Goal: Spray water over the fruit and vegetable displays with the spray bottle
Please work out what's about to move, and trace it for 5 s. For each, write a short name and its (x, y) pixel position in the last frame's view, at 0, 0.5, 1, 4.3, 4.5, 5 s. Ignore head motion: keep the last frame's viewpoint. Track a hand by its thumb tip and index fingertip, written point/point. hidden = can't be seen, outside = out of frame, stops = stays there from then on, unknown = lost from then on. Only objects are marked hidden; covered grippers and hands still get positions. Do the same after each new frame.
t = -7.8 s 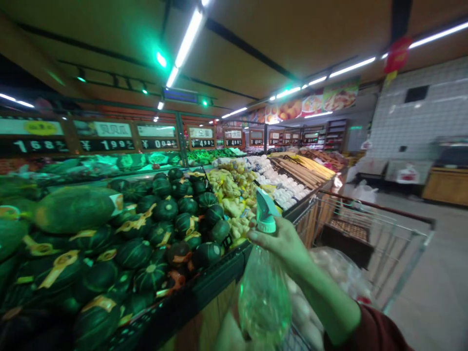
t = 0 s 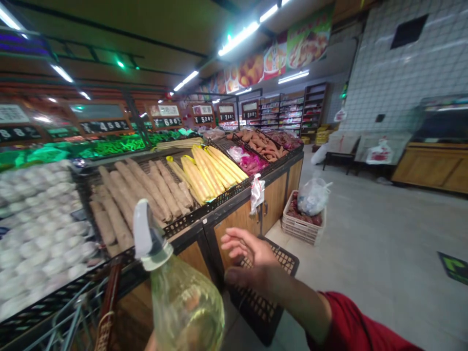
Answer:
clear yellowish spray bottle: hidden (180, 273) (202, 236) (170, 226) (191, 219) (214, 201)
right hand: (224, 278)/(223, 234) (151, 275)/(162, 230) (183, 218)/(180, 204) (149, 218)/(149, 209) (172, 196)/(176, 194) (201, 177)/(204, 176)

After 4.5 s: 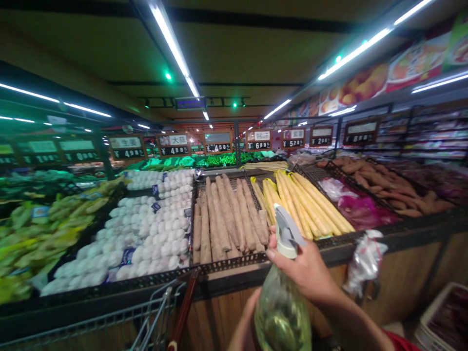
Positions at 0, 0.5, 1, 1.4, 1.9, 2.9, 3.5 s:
clear yellowish spray bottle: (282, 294) (330, 290) (352, 277) (353, 260) (329, 249) (266, 241) (259, 248)
left hand: (264, 291)/(276, 287) outside/(320, 287) outside/(348, 283) (373, 310)/(353, 264) (338, 279)/(328, 254) (273, 270)/(263, 250) (271, 285)/(262, 266)
right hand: (268, 251)/(271, 249) (314, 239)/(311, 232) (335, 223)/(334, 219) (336, 210)/(338, 203) (315, 208)/(320, 203) (249, 206)/(252, 204) (235, 216)/(238, 213)

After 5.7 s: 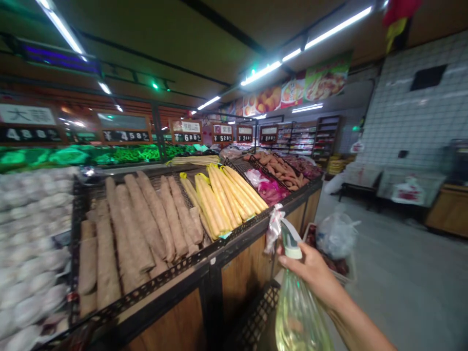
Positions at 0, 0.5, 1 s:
clear yellowish spray bottle: (298, 304) outside outside
right hand: (278, 255)/(279, 252) (347, 299)/(342, 292) outside

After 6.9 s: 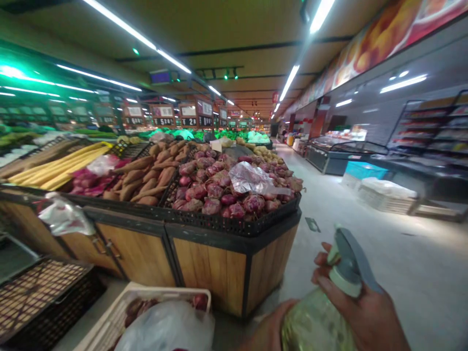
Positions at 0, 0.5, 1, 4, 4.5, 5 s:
clear yellowish spray bottle: (325, 310) (267, 222) (240, 203) (384, 225) (389, 220) (362, 201)
left hand: outside/(308, 309) (261, 259)/(260, 224) (239, 228)/(236, 208) unknown
right hand: (317, 271)/(318, 259) (262, 193)/(265, 192) (232, 177)/(234, 177) (376, 206)/(372, 200) (386, 205)/(385, 200) (360, 189)/(360, 187)

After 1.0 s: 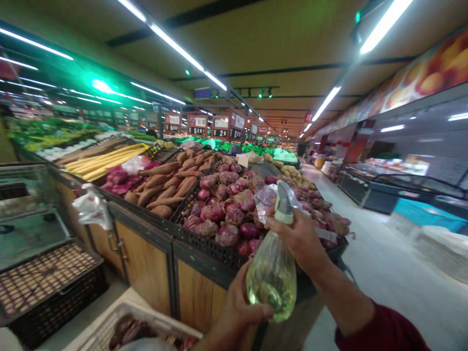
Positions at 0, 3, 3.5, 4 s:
clear yellowish spray bottle: (274, 261) outside outside outside
right hand: (267, 217)/(269, 215) outside outside outside/(467, 261)

